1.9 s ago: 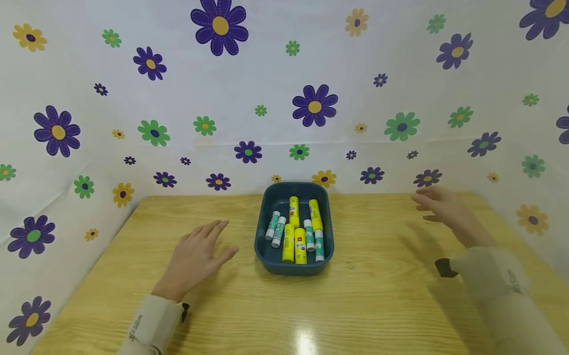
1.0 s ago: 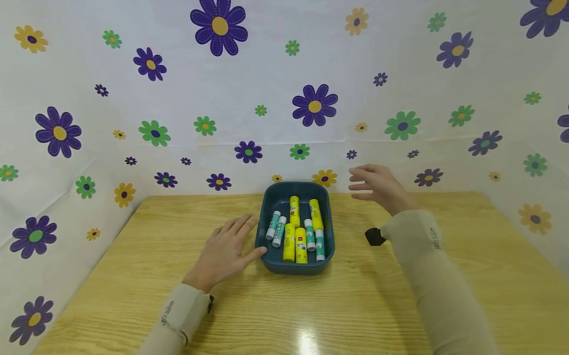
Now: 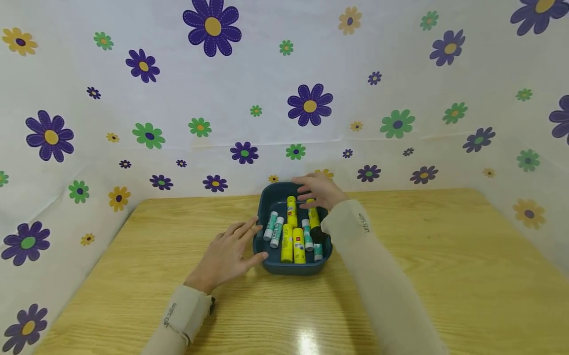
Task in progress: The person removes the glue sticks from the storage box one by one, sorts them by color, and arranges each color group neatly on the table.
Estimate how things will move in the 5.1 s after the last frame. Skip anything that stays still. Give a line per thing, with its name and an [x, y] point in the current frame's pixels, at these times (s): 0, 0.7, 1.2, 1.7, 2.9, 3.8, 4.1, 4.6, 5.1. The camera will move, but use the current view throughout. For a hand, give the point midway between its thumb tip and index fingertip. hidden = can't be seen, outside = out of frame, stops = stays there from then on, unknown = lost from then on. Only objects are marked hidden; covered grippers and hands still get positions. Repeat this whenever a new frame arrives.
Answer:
yellow glue stick: [292, 211] [292, 211] [291, 211] [287, 210] [312, 183] [347, 192] [352, 200] [357, 209] [364, 220]
right hand: [298, 180] [295, 191] [291, 197] [287, 204] [313, 175] [347, 184] [352, 191] [356, 200] [362, 211]

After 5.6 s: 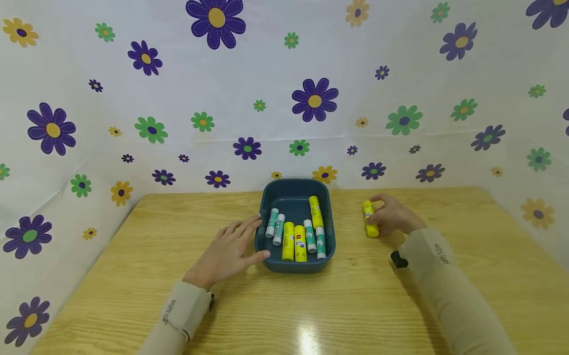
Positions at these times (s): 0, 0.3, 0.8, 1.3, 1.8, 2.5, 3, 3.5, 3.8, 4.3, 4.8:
green and white glue stick: [278, 230] [278, 230] [278, 230] [278, 230] [278, 230] [278, 230] [278, 230] [278, 230] [278, 230] [279, 232] [281, 211]
right hand: [368, 211] [367, 212] [370, 209] [375, 188] [356, 172] [318, 170] [294, 181] [286, 196] [284, 205] [280, 215] [284, 195]

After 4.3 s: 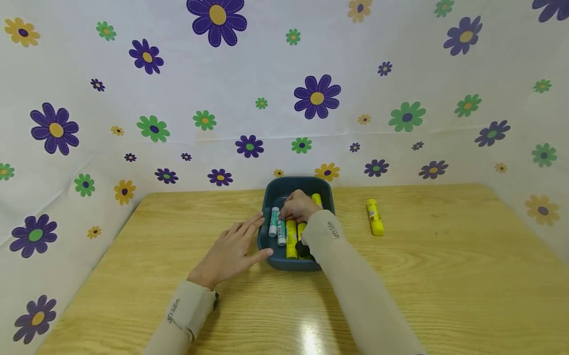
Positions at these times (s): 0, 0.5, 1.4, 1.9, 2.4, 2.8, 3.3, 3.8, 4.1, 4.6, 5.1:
green and white glue stick: [282, 230] [284, 209] [317, 194] [334, 203] [356, 216] [374, 230] [390, 252] [393, 264] stops
right hand: [283, 213] [286, 193] [315, 178] [332, 186] [353, 198] [368, 211] [382, 232] [382, 244] [382, 245] [382, 245] [381, 211]

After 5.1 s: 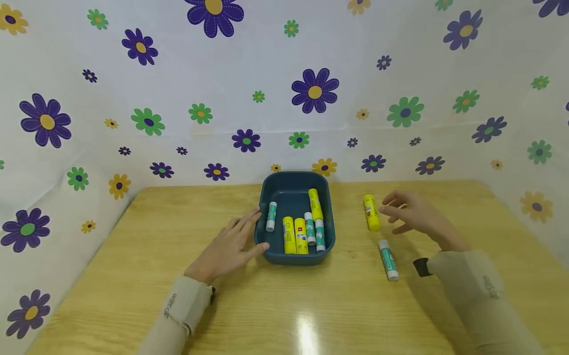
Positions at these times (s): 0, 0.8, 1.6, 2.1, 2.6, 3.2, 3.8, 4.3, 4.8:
green and white glue stick: [271, 217] [271, 217] [271, 217] [271, 217] [271, 217] [268, 215] [266, 210] [275, 198] [289, 192]
right hand: [378, 207] [331, 179] [293, 182] [280, 192] [274, 197] [271, 203] [267, 201] [275, 191] [289, 184]

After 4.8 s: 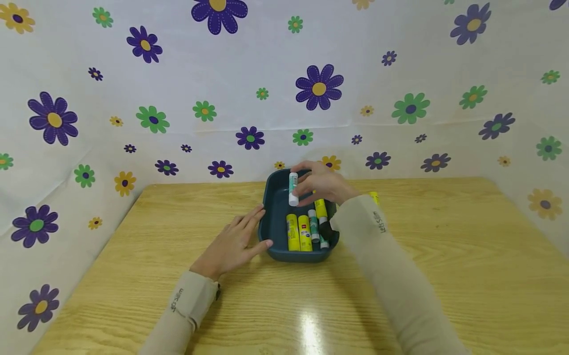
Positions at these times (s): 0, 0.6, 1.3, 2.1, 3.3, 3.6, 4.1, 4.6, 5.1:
green and white glue stick: [293, 189] [324, 190] [368, 200] [405, 232] [407, 257] stops
right hand: [293, 182] [322, 182] [364, 192] [397, 222] [400, 246] [402, 245] [400, 214] [370, 191] [336, 188]

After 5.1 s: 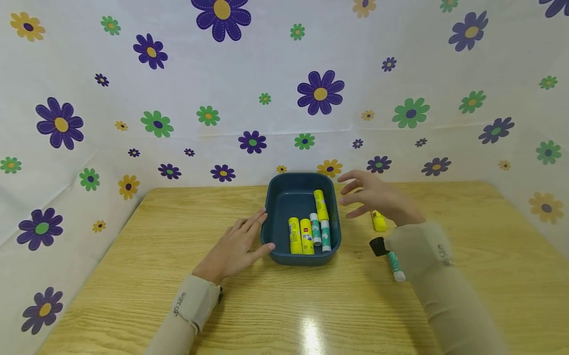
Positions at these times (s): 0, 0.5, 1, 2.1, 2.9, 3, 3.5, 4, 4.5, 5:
yellow glue stick: [295, 236] [295, 236] [295, 236] [277, 235] [276, 233] [276, 233] [286, 225] [305, 212] [328, 205] [346, 200]
right hand: [338, 191] [309, 200] [297, 211] [276, 224] [275, 227] [275, 226] [284, 213] [304, 202] [326, 194] [344, 190]

